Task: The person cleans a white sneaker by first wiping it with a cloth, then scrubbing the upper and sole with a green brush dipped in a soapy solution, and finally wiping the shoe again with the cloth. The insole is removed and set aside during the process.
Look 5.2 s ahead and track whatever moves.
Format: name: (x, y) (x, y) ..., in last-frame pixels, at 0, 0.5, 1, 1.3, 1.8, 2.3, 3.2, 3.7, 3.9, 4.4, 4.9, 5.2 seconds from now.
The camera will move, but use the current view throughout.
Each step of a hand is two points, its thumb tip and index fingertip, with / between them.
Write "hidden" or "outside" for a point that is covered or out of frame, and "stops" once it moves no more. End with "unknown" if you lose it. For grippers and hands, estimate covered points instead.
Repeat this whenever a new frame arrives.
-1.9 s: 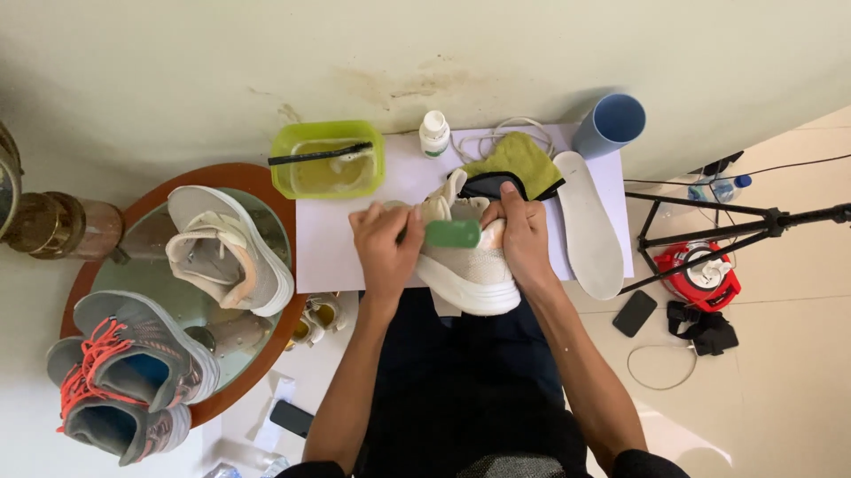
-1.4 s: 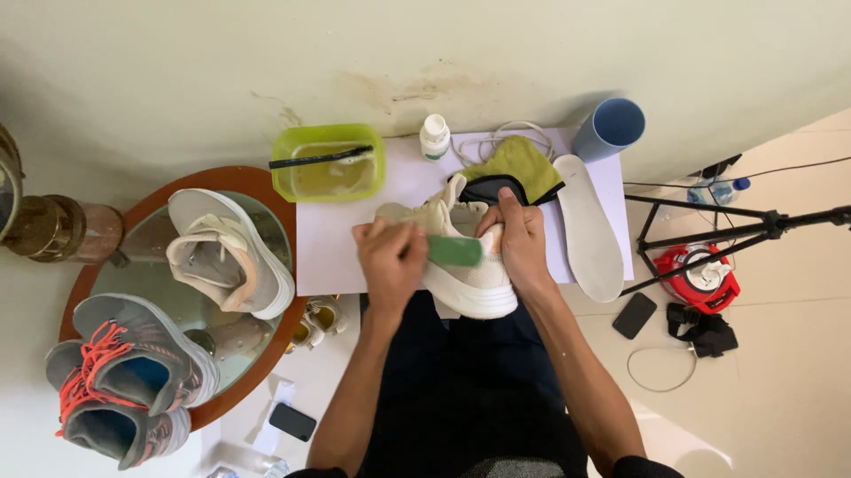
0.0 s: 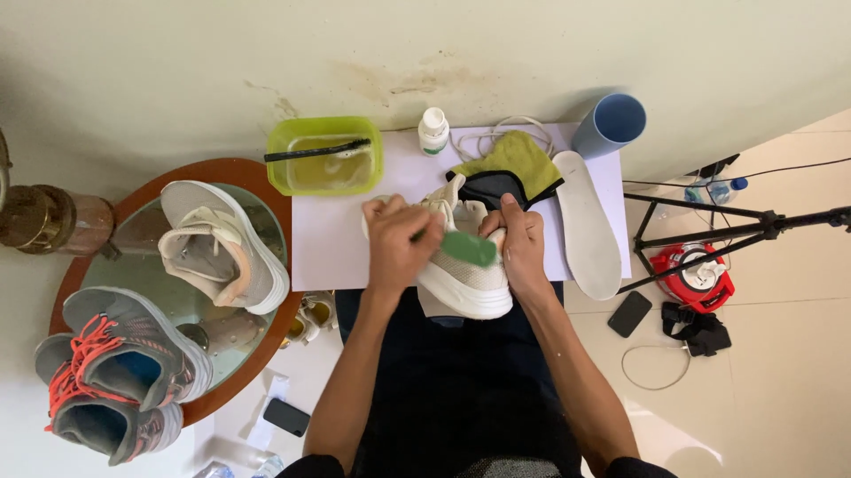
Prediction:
white and beige sneaker: (455, 260) (455, 259) (456, 257) (454, 259) (452, 257) (457, 246) (449, 252) (449, 237) (447, 240) (446, 243) (445, 241) (437, 234)
green scrub brush: (448, 243) (451, 245) (447, 235) (419, 233) (430, 237) (448, 251) (425, 224) (442, 244) (420, 220) (428, 257) (404, 235) (404, 232)
left hand: (442, 213)/(430, 242) (444, 212)/(427, 251) (435, 207)/(432, 240) (407, 202)/(399, 240) (417, 207)/(404, 244) (441, 216)/(417, 254) (413, 191)/(394, 227) (434, 205)/(411, 243) (406, 189)/(397, 227) (417, 223)/(395, 266) (388, 206)/(370, 245) (388, 200)/(365, 247)
right hand: (504, 194)/(479, 241) (507, 196)/(481, 241) (501, 193)/(478, 242) (499, 195)/(473, 240) (489, 192)/(465, 242) (493, 183)/(468, 232) (489, 182)/(461, 232) (483, 166)/(455, 221) (484, 168)/(460, 222) (487, 172)/(459, 225) (474, 164)/(450, 217) (462, 155)/(435, 203)

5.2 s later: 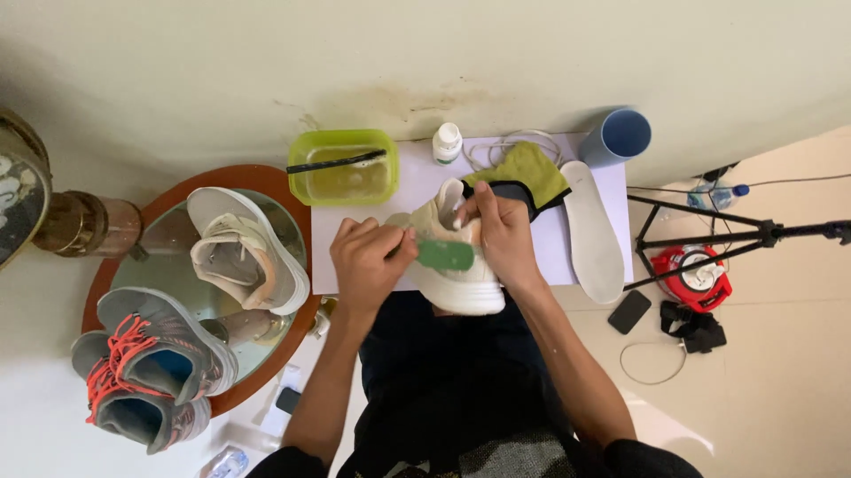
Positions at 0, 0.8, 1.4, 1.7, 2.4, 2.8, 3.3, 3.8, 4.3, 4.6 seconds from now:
white and beige sneaker: (455, 254) (448, 250) (446, 240) (444, 237) (447, 235) (446, 231) (446, 228) (446, 231) (436, 236) (431, 243)
green scrub brush: (425, 252) (394, 234) (446, 264) (437, 258) (430, 255) (413, 243) (418, 238) (406, 243) (408, 220) (401, 215)
left hand: (412, 223)/(389, 265) (375, 213)/(375, 252) (441, 256)/(433, 259) (434, 246)/(419, 258) (420, 231)/(389, 268) (408, 226)/(376, 261) (400, 221)/(389, 264) (389, 223)/(383, 260) (382, 199)/(375, 250) (377, 193)/(366, 243)
right hand: (480, 181)/(453, 224) (469, 177)/(455, 184) (460, 203)/(464, 175) (456, 197)/(458, 174) (460, 188)/(459, 176) (461, 183)/(458, 172) (464, 173)/(464, 161) (468, 180)/(465, 177) (467, 181)/(453, 179) (466, 186)/(445, 184)

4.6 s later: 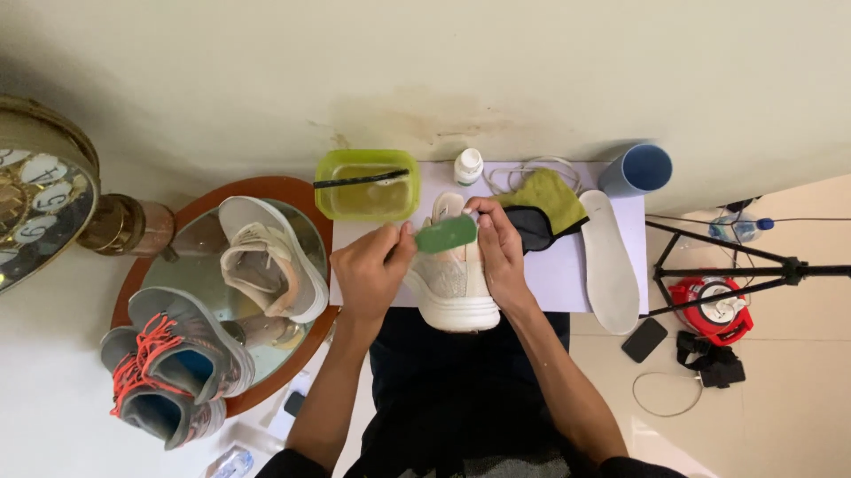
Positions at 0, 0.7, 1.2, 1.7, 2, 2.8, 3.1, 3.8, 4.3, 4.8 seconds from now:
white and beige sneaker: (452, 267) (461, 266) (459, 265) (455, 266) (450, 265) (473, 258) (472, 263) (477, 284) (469, 284) (462, 286)
green scrub brush: (425, 240) (430, 249) (445, 249) (439, 252) (437, 248) (448, 262) (439, 256) (422, 261) (461, 274) (451, 270)
left hand: (404, 219)/(391, 266) (423, 262)/(416, 246) (445, 261)/(430, 268) (439, 261)/(422, 276) (439, 261)/(421, 265) (449, 279)/(438, 277) (437, 268)/(431, 276) (423, 275)/(410, 286) (459, 286)/(446, 293) (451, 283)/(442, 282)
right hand: (489, 215)/(468, 211) (491, 210)/(474, 202) (486, 212)/(465, 195) (484, 214)/(471, 187) (485, 212)/(465, 189) (510, 206)/(499, 182) (510, 212)/(495, 192) (514, 239)/(493, 223) (511, 235)/(486, 223) (495, 227)/(470, 200)

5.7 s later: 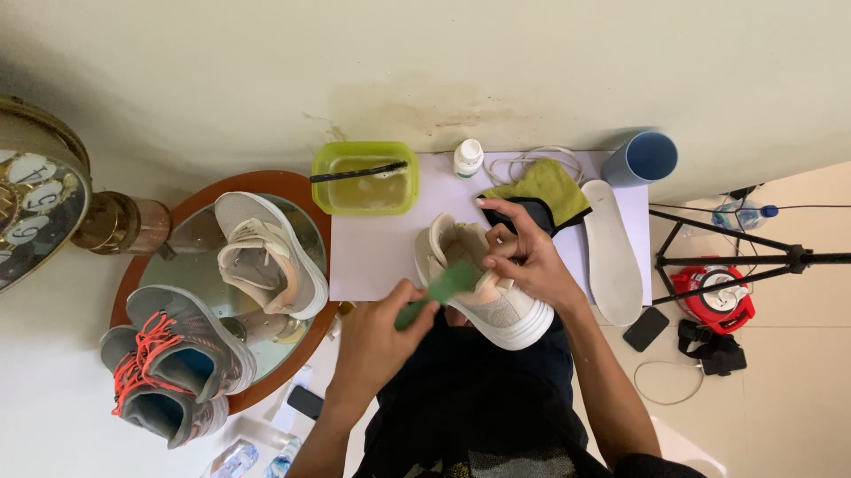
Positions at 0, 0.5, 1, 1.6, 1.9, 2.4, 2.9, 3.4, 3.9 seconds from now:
white and beige sneaker: (481, 284) (482, 282) (485, 283) (480, 276) (481, 275) (485, 272) (471, 275) (471, 255) (461, 261)
green scrub brush: (439, 292) (438, 298) (439, 300) (457, 283) (461, 271) (444, 260) (349, 211) (349, 197) (351, 204)
left hand: (439, 308)/(421, 306) (435, 313)/(419, 316) (436, 310)/(426, 306) (443, 292)/(444, 296) (447, 280)/(450, 280) (430, 267)/(438, 259) (345, 217)/(341, 215) (354, 210)/(338, 194) (422, 238)/(423, 217)
right hand: (482, 261)/(482, 199) (479, 260)/(475, 204) (476, 269)/(474, 206) (481, 250)/(487, 193) (497, 265)/(492, 187) (496, 276)/(492, 188) (531, 256)/(528, 188) (538, 242)/(530, 199) (516, 243)/(514, 204)

